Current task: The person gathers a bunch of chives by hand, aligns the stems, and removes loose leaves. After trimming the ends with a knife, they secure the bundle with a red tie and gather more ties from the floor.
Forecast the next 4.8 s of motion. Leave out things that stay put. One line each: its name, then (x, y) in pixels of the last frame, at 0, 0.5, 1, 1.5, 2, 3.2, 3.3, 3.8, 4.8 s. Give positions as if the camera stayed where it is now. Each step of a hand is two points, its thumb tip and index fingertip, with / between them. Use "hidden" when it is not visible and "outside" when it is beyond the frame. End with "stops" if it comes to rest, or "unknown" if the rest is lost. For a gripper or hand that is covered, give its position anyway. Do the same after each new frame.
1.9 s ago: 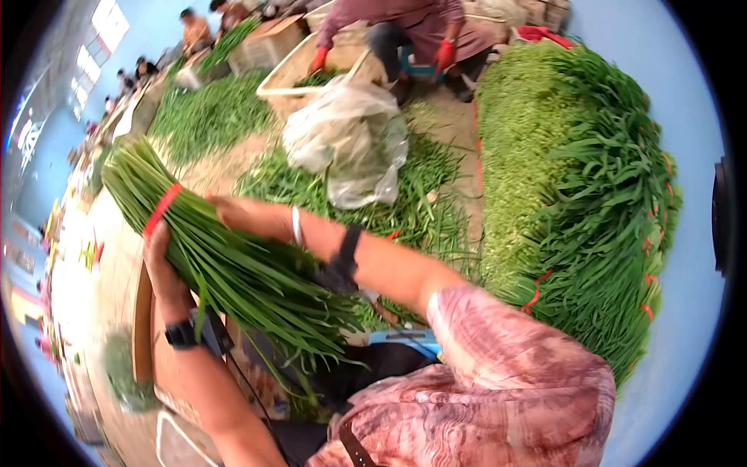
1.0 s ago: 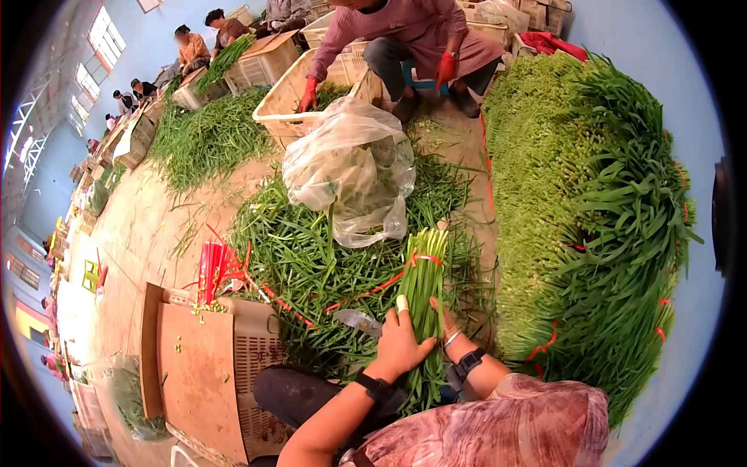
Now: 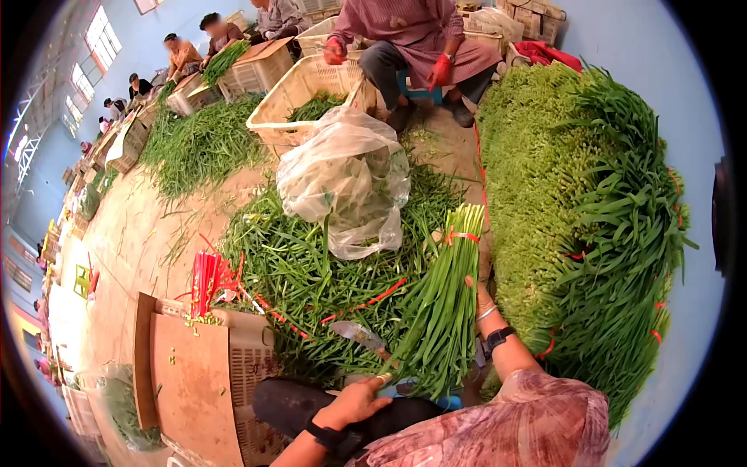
tied bundle of green chives: (451, 298) (435, 308) (427, 312) (435, 320) (458, 281) (423, 41) stops
single red tie strip: (368, 302) (368, 302) (368, 302) (368, 302) (368, 302) (363, 325) (330, 336) (248, 385) (228, 372)
single red tie strip: (281, 318) (281, 318) (281, 318) (281, 318) (281, 318) (281, 318) (281, 318) (281, 318) (288, 288)
left hand: (390, 400)/(389, 374) (343, 380)/(340, 364) (324, 377)/(337, 372) (313, 388)/(324, 393) (242, 408)/(250, 408) (355, 369)/(361, 363) (349, 367)/(361, 361) (236, 395)/(248, 377) (239, 366)/(242, 357)
right hand: (468, 277)/(452, 276) (453, 286)/(439, 287) (447, 290)/(432, 290) (450, 290)/(437, 291) (456, 240)/(448, 239) (405, 336)/(405, 333) (390, 358)/(392, 355) (288, 396)/(294, 397) (270, 278)/(270, 285)

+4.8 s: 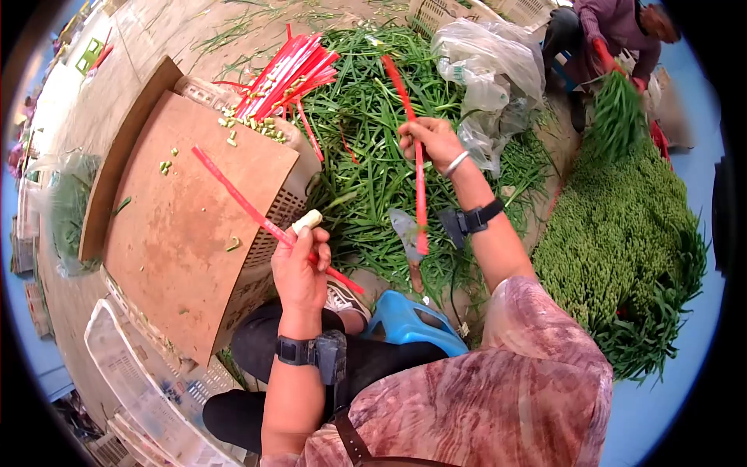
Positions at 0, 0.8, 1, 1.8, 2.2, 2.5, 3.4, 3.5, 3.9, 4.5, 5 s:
single red tie strip: (271, 228) (227, 237) (234, 239) (265, 218) (237, 238) (238, 229) (245, 232) (232, 241) (230, 249) (232, 248) hidden
single red tie strip: (418, 152) (315, 234) (331, 249) (330, 274) (318, 257) (299, 247) (310, 257) (295, 266) (281, 277) (286, 279) hidden
single red tie strip: (349, 149) (349, 149) (349, 149) (407, 141) (301, 253) (283, 238) (286, 252) (273, 260) (261, 272) (267, 274) hidden
single red tie strip: (309, 131) (309, 131) (309, 131) (309, 131) (309, 131) (309, 133) (323, 220) (313, 251) (257, 252) (257, 255) hidden
thick bundle of red ties: (284, 76) (284, 76) (284, 76) (284, 76) (284, 76) (284, 76) (284, 76) (284, 76) (284, 76) (337, 65) (302, 293)
left hand: (305, 228)/(313, 215) (271, 231)/(282, 223) (270, 232)/(284, 225) (302, 214)/(318, 206) (272, 224)/(293, 221) (273, 216)/(293, 210) (264, 228)/(283, 208) (256, 238)/(273, 223) (247, 239)/(260, 260) (250, 241)/(262, 250) (233, 340)/(232, 284)
right hand: (407, 127)/(398, 134) (419, 222)/(420, 221) (407, 179)/(407, 173) (407, 160)/(398, 161) (331, 145)/(332, 157) (302, 124)/(313, 118) (335, 223)/(335, 233) (321, 258)/(326, 259) (280, 96)/(244, 68) (361, 42)/(365, 40) (361, 278)/(357, 261)

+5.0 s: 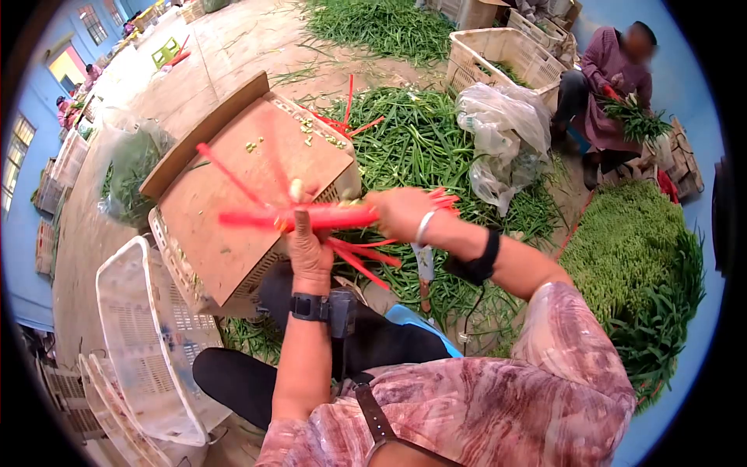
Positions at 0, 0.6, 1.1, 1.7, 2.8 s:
thick bundle of red ties: (338, 217) (240, 198) (262, 161) (262, 131) (260, 137)
small bunch of loose red ties: (336, 125) (336, 125) (336, 125) (316, 129) (355, 101)
left hand: (293, 204)/(301, 187) (179, 166)/(190, 168) (256, 132)/(259, 134) (264, 131)/(265, 137) (266, 134)/(266, 138)
right hand: (380, 214)/(379, 204) (354, 152)/(354, 162) (353, 138)/(354, 113) (315, 134)/(328, 113) (351, 110)/(356, 110)

